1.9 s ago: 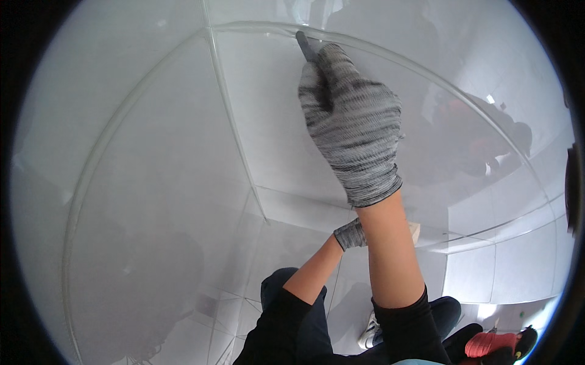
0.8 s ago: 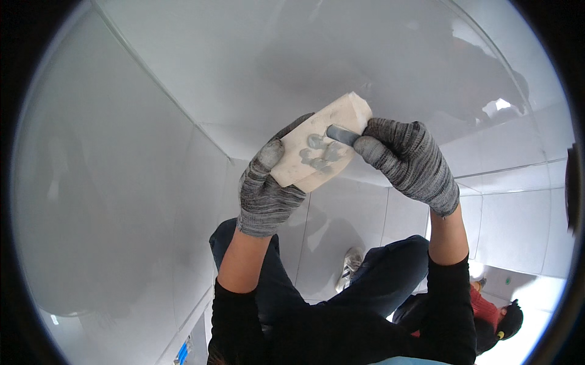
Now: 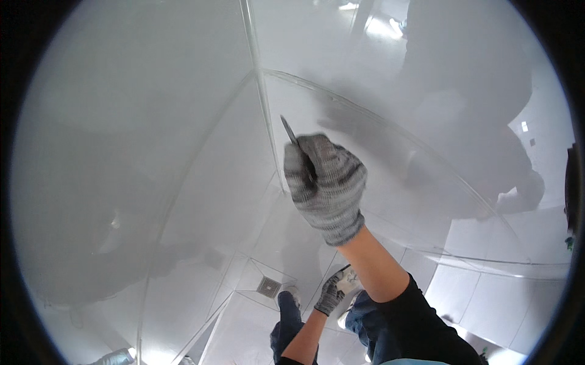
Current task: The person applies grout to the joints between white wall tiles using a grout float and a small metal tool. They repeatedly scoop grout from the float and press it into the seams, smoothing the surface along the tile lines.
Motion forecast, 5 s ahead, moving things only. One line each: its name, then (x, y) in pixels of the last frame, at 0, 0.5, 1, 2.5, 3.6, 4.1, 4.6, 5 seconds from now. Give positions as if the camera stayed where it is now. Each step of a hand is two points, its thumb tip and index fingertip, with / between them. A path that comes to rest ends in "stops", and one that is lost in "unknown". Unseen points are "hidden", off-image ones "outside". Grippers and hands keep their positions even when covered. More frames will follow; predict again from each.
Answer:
small metal grout smoothing tool: (292, 135) (271, 76) (270, 63) (284, 62) (320, 76) (326, 81) (308, 67) (306, 66)
folded beige grout-stained tissue: (349, 279) (344, 298) (341, 294) hidden (340, 277) (342, 269) stops
left hand: (337, 275)/(341, 271) (339, 289)/(344, 285) (337, 285)/(341, 281) (332, 281)/(339, 276) (334, 268)/(340, 266) (333, 264)/(341, 262) (336, 258)/(342, 253) (331, 259)/(337, 257)
right hand: (293, 156)/(302, 159) (265, 90)/(279, 87) (268, 78)/(275, 69) (276, 77)/(286, 75) (308, 88)/(319, 80) (320, 93)/(330, 86) (299, 82)/(310, 74) (300, 84)/(306, 76)

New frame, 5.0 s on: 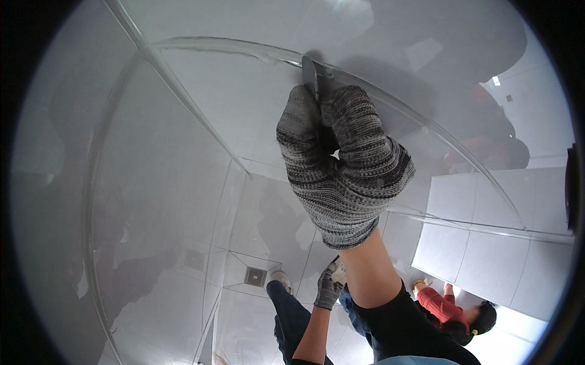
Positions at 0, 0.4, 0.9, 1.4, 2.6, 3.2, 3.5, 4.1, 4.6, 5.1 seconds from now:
small metal grout smoothing tool: (310, 76) (316, 72) (327, 82) (396, 219) (389, 294) outside outside hidden hidden hidden
folded beige grout-stained tissue: (340, 271) (338, 268) (336, 266) (341, 257) (369, 282) outside hidden hidden hidden hidden
left hand: (331, 267)/(337, 261) (329, 264)/(336, 259) (328, 263)/(333, 257) (327, 256)/(335, 248) (345, 282)/(363, 266) outside unknown
right hand: (298, 115)/(311, 100) (301, 105)/(319, 84) (311, 107)/(332, 87) (432, 190)/(430, 184) (401, 307)/(390, 309) outside unknown

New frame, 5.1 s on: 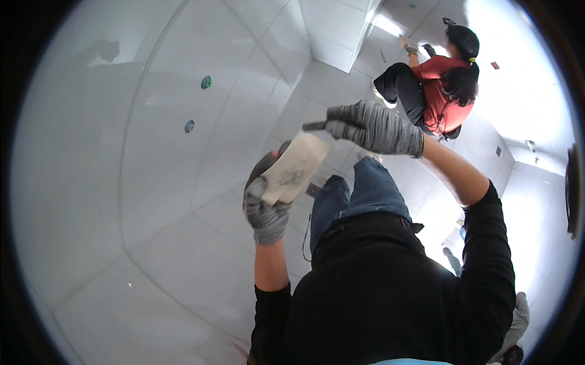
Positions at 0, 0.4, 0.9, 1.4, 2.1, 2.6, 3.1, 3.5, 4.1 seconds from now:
small metal grout smoothing tool: (316, 126) (329, 114) (392, 47) (425, 37) (371, 7) (363, 0) outside outside outside
folded beige grout-stained tissue: (294, 170) (313, 138) (369, 76) (411, 131) (379, 178) (380, 181) (378, 178) (377, 179) (376, 171)
left hand: (258, 184)/(271, 150) (276, 142)/(293, 119) (346, 65)/(347, 69) (398, 123)/(403, 130) (368, 177)/(375, 179) (368, 180)/(376, 181) (367, 176)/(375, 179) (366, 175)/(373, 179) (361, 172)/(372, 167)
right hand: (332, 128)/(330, 123) (346, 117)/(347, 109) (403, 51)/(401, 52) (431, 38)/(430, 40) (376, 10)/(375, 18) (370, 3)/(366, 11) (367, 3)/(363, 10) (364, 2)/(358, 8) (359, 2)/(356, 11)

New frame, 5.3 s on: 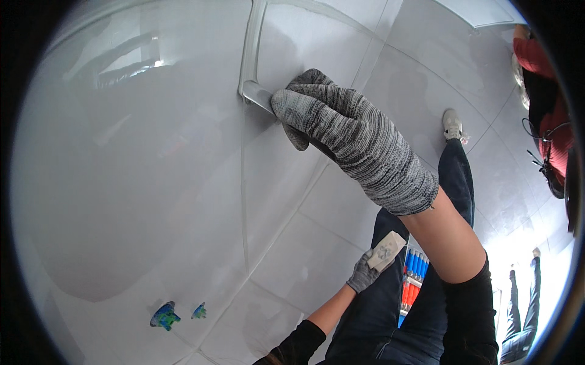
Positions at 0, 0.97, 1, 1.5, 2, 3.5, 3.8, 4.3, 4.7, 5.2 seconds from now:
small metal grout smoothing tool: (260, 96) (257, 147) (257, 147) (259, 195) (354, 220) (434, 209) (443, 201) (418, 207) (429, 198) (413, 203)
folded beige grout-stained tissue: (387, 251) (382, 250) (382, 250) (379, 254) (367, 229) (418, 222) (408, 219) (407, 222) stops
left hand: (370, 251)/(384, 248) (365, 250)/(378, 248) (365, 250)/(378, 247) (365, 251)/(376, 247) (350, 229)/(363, 223) (384, 222)/(409, 200) (382, 220)/(404, 197) (371, 225)/(396, 202) (376, 222)/(394, 199) (370, 229)/(390, 203)
right hand: (279, 100)/(283, 136) (269, 151)/(275, 166) (269, 152)/(274, 165) (267, 201)/(276, 199) (366, 224)/(369, 213) (448, 208)/(452, 187) (456, 203)/(453, 184) (430, 217)/(437, 196) (440, 205)/(443, 179) (431, 208)/(425, 185)

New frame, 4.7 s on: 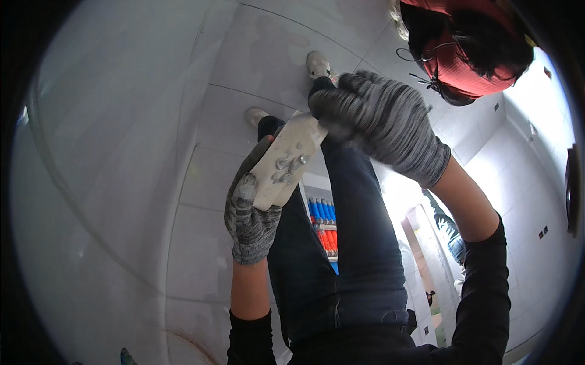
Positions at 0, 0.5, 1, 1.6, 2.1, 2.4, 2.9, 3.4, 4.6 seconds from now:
small metal grout smoothing tool: (312, 120) (291, 134) (183, 57) (128, 219) (111, 207) (106, 205) (99, 209) (102, 208) (94, 203)
folded beige grout-stained tissue: (287, 162) (286, 165) (284, 190) (285, 181) (280, 180) (280, 179) (277, 180) (279, 178) (273, 178)
left hand: (247, 177)/(265, 142) (243, 190)/(260, 148) (262, 195)/(273, 184) (271, 192)/(279, 181) (266, 191)/(276, 177) (266, 191)/(277, 178) (264, 191)/(273, 178) (265, 190)/(274, 177) (259, 189)/(267, 178)
right hand: (330, 124)/(323, 89) (318, 133)/(300, 106) (201, 70)/(209, 57) (134, 215)/(128, 210) (121, 205)/(115, 201) (117, 201)/(109, 196) (115, 205)/(105, 205) (117, 204)/(100, 194) (113, 191)/(90, 188)

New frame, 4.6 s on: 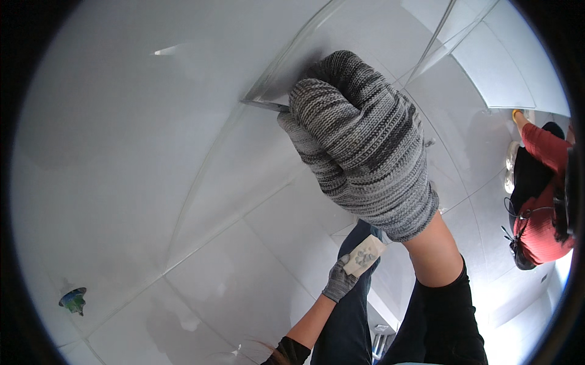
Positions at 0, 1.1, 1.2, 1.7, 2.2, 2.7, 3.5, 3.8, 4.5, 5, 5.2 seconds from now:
small metal grout smoothing tool: (266, 105) (418, 270) (437, 304) hidden hidden hidden hidden hidden hidden hidden hidden
folded beige grout-stained tissue: (364, 255) (366, 245) (390, 265) hidden hidden hidden hidden hidden (393, 356) (404, 294) (414, 290)
left hand: (345, 256)/(357, 251) (342, 249)/(351, 235) (344, 269)/(372, 250) unknown
right hand: (309, 127)/(294, 85) (427, 273)/(427, 264) (443, 313)/(443, 303) unknown

